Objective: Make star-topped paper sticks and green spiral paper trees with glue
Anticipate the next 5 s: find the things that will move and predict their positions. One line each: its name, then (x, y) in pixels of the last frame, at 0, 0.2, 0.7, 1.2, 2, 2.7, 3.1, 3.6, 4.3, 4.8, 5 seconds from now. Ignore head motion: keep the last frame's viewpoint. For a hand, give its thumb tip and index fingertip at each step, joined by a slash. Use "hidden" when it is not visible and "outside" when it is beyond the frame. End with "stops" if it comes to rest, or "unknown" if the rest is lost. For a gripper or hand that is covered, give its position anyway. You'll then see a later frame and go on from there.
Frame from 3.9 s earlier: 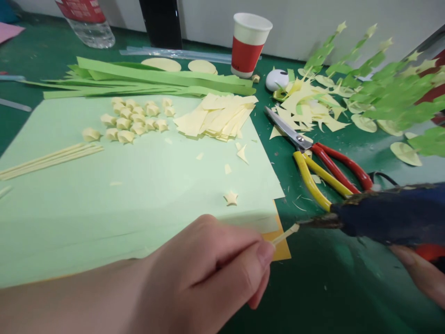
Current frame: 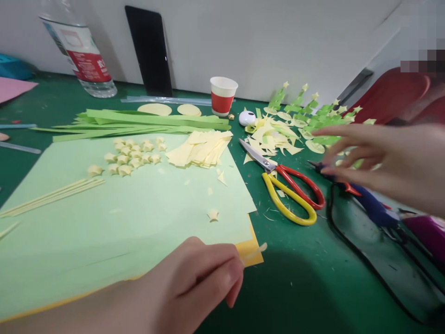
thin yellow paper stick: (250, 256) (254, 266) (251, 260) (245, 248) (238, 243) (235, 247) (236, 251) (236, 252) (236, 253) (235, 252) (231, 251)
folded yellow paper star: (213, 215) (213, 215) (217, 218) (282, 222) (260, 225) (258, 231) stops
left hand: (233, 261)/(217, 311) (235, 269)/(213, 319) (234, 264)/(220, 316) (234, 253)/(225, 303) (232, 246)/(228, 286) (240, 250)/(231, 288) (243, 251)/(230, 290) (241, 252)/(231, 289) (241, 250)/(233, 289) (241, 248)/(232, 286) (255, 271)/(233, 281)
right hand: (326, 157)/(313, 138) (252, 204)/(239, 191) (222, 220)/(213, 219) (284, 231)/(281, 219) (266, 236)/(261, 211) (252, 244)/(259, 228) (253, 246)/(258, 231) (253, 248)/(261, 235) stops

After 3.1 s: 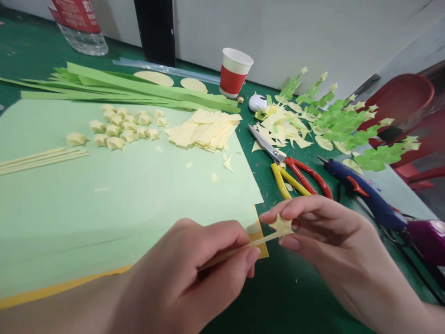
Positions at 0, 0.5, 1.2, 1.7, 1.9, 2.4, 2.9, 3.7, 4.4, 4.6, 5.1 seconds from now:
thin yellow paper stick: (247, 246) (246, 247) (246, 247) (245, 246) (242, 245) (255, 258) hidden hidden (64, 148) (48, 109) (57, 122)
folded yellow paper star: (282, 226) (280, 228) (280, 229) (280, 228) (281, 227) (307, 218) hidden hidden outside outside outside
left hand: (257, 247)/(238, 290) (253, 247)/(239, 288) (253, 245)/(241, 288) (254, 243)/(240, 285) (273, 272)/(239, 278) (233, 187)/(247, 215) unknown
right hand: (271, 242)/(282, 225) (269, 244)/(285, 230) (270, 240)/(286, 229) (272, 243)/(284, 230) (273, 242)/(284, 228) (294, 234)/(300, 218) unknown

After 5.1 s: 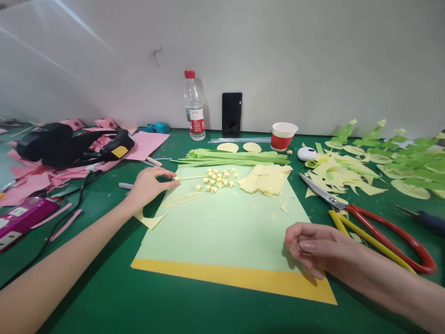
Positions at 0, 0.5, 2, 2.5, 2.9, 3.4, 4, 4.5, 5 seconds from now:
right hand: (295, 243)/(286, 248) (294, 243)/(287, 250) (184, 176)/(185, 170) (180, 179)/(182, 172) (180, 179)/(182, 173) (178, 180)/(181, 175) (179, 180)/(181, 175) (180, 178)/(183, 172) (185, 198)/(185, 191)

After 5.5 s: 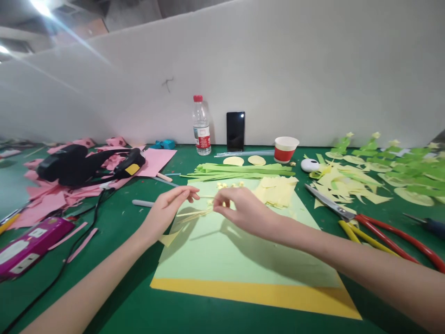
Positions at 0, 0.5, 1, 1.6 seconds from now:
thin yellow paper stick: (195, 213) (292, 264) (348, 280) (349, 288)
left hand: (190, 189)/(199, 192) (309, 265)/(321, 289) (351, 290)/outside (351, 296)/outside
right hand: (210, 210)/(213, 210) (298, 275)/(298, 290) (353, 270)/(358, 283) (357, 277)/(380, 294)

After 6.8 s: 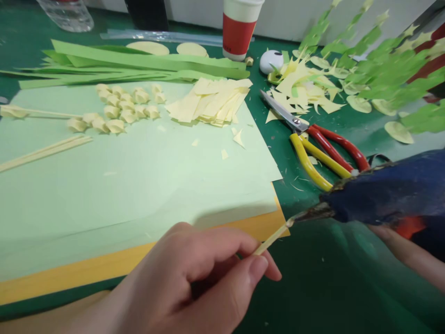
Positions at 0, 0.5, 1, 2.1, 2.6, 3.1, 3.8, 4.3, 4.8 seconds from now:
thin yellow paper stick: (266, 245) (265, 243) (271, 248) (267, 253) hidden hidden (256, 270) (256, 271) hidden
folded yellow paper star: hidden hidden hidden hidden hidden (322, 224) (315, 234) (313, 236) (314, 241)
left hand: (265, 259)/(279, 297) (266, 252)/(275, 295) (274, 263)/(272, 301) (267, 264)/(269, 297) unknown

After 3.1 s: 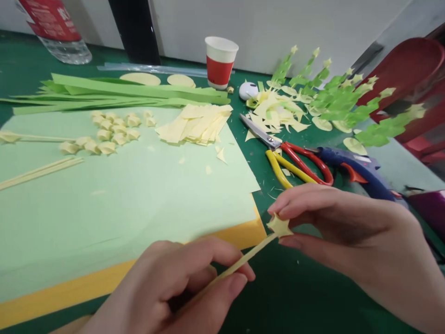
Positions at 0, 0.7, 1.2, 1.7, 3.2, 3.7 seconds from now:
folded yellow paper star: (280, 226) (273, 235) (273, 237) (273, 241) (275, 246) (275, 244)
right hand: (278, 236)/(285, 221) (268, 246)/(273, 231) (268, 248)/(270, 229) (270, 252)/(271, 234) (272, 266)/(278, 243) (274, 261)/(278, 234)

